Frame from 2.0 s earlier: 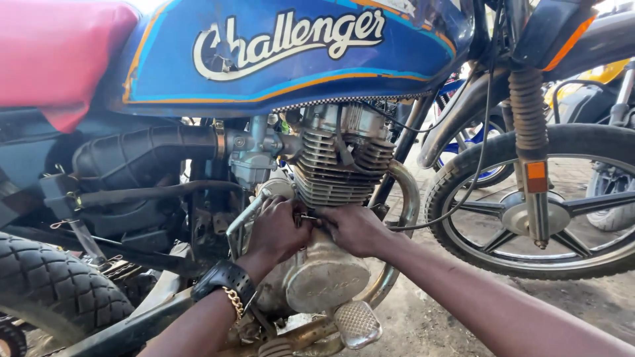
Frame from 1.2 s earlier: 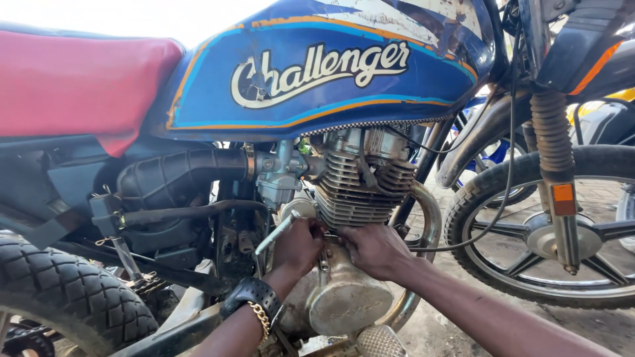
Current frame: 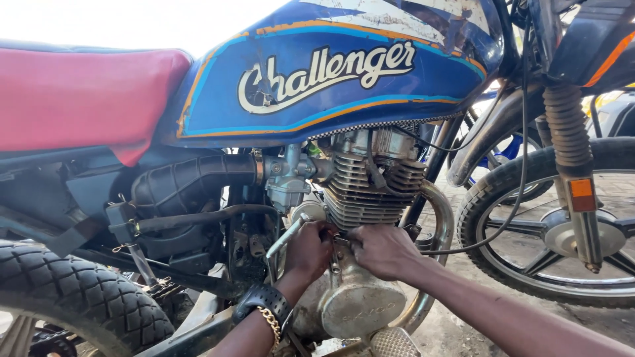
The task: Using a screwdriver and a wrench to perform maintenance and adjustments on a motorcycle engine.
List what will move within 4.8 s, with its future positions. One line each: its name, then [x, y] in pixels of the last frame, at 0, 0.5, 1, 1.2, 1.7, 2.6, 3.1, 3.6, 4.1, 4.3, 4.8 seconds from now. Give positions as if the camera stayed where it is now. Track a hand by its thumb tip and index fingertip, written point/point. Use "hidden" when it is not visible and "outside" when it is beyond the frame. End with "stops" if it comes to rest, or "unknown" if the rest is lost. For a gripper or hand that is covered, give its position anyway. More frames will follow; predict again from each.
black clutch cable with metal end: [516, 208] [511, 206] [461, 247] [497, 224] [511, 204] [504, 198] stops
left hand: [330, 233]/[338, 232] [332, 236]/[339, 234] [333, 245]/[338, 231] [330, 243]/[339, 235] [333, 242]/[341, 235] [338, 239]/[338, 237] [368, 247]/[371, 250] [373, 243]/[372, 249] [368, 255]/[363, 248] [372, 258]/[368, 246] [380, 245]/[377, 246]
right hand: [353, 251]/[355, 256] [353, 246]/[345, 246] [344, 242]/[341, 238] [348, 244]/[353, 246] [350, 245]/[352, 246] [382, 251]/[380, 251] [380, 247]/[382, 256] [372, 242]/[382, 262] [383, 250]/[380, 251] [384, 251]/[379, 248] [378, 249]/[379, 253]

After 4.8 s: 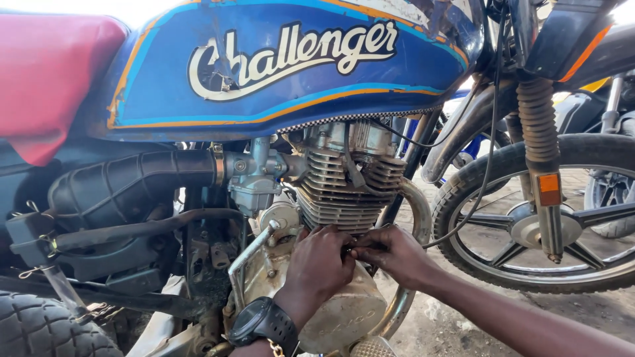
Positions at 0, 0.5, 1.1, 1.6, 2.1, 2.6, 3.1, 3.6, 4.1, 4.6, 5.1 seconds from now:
black clutch cable with metal end: [480, 197] [479, 198] [481, 197] [476, 196] [472, 193] [470, 198] [469, 194] [462, 191] [468, 201] [478, 199] [476, 194]
left hand: [354, 250]/[352, 251] [340, 252]/[344, 252] [341, 259]/[339, 259] [339, 248]/[341, 255] [338, 241]/[339, 250] [339, 247]/[341, 255] [330, 254]/[336, 258] [300, 245]/[304, 256] [315, 259]/[304, 244] [314, 256]/[305, 240] [314, 253]/[308, 242]
right hand: [352, 255]/[353, 259] [369, 259]/[361, 258] [373, 254]/[369, 254] [368, 260]/[367, 258] [369, 244]/[373, 257] [372, 253]/[365, 259] [376, 253]/[373, 259] [364, 254]/[363, 254] [363, 259]/[353, 249] [367, 262]/[367, 265] [364, 257]/[361, 250]

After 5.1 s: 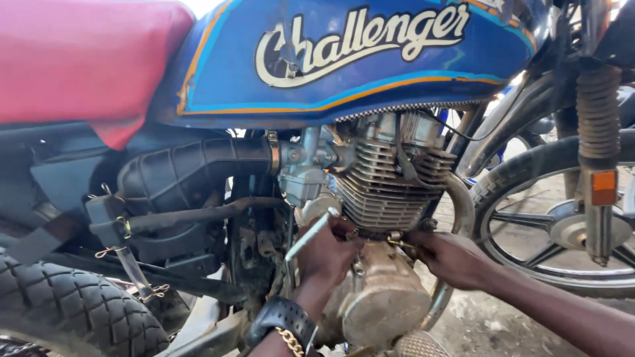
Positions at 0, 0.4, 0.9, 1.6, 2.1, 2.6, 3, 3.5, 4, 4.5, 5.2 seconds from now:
black clutch cable with metal end: [541, 188] [526, 192] [534, 187] [507, 190] [518, 198] [518, 189] [514, 186] [517, 191] [532, 191] [533, 195] [531, 197]
left hand: [361, 244]/[355, 232] [363, 240]/[353, 228] [366, 241]/[356, 234] [362, 241]/[355, 235] [371, 245]/[354, 254] [405, 267]/[346, 242] [402, 266]/[358, 265] [402, 267]/[348, 245] [407, 267]/[333, 224] [405, 271]/[334, 222] [400, 277]/[334, 227]
right hand: [410, 249]/[405, 242] [396, 241]/[396, 248] [397, 241]/[398, 257] [393, 246]/[391, 262] [403, 249]/[415, 261] [401, 240]/[405, 246] [401, 240]/[399, 245] [404, 242]/[397, 239] [382, 248]/[390, 253] [373, 239]/[377, 225] [362, 241]/[363, 230]

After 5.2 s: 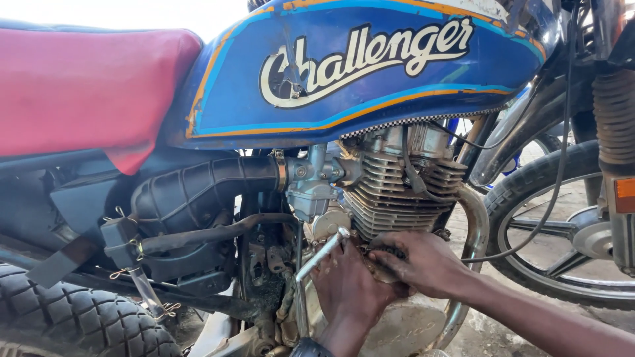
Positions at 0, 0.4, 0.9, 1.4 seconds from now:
left hand: [412, 294]/[343, 242] [420, 289]/[352, 240] [369, 256]/[368, 238] [364, 260]/[371, 260]
right hand: [371, 256]/[373, 244] [381, 252]/[378, 242] [396, 262]/[397, 255] [405, 265]/[403, 256]

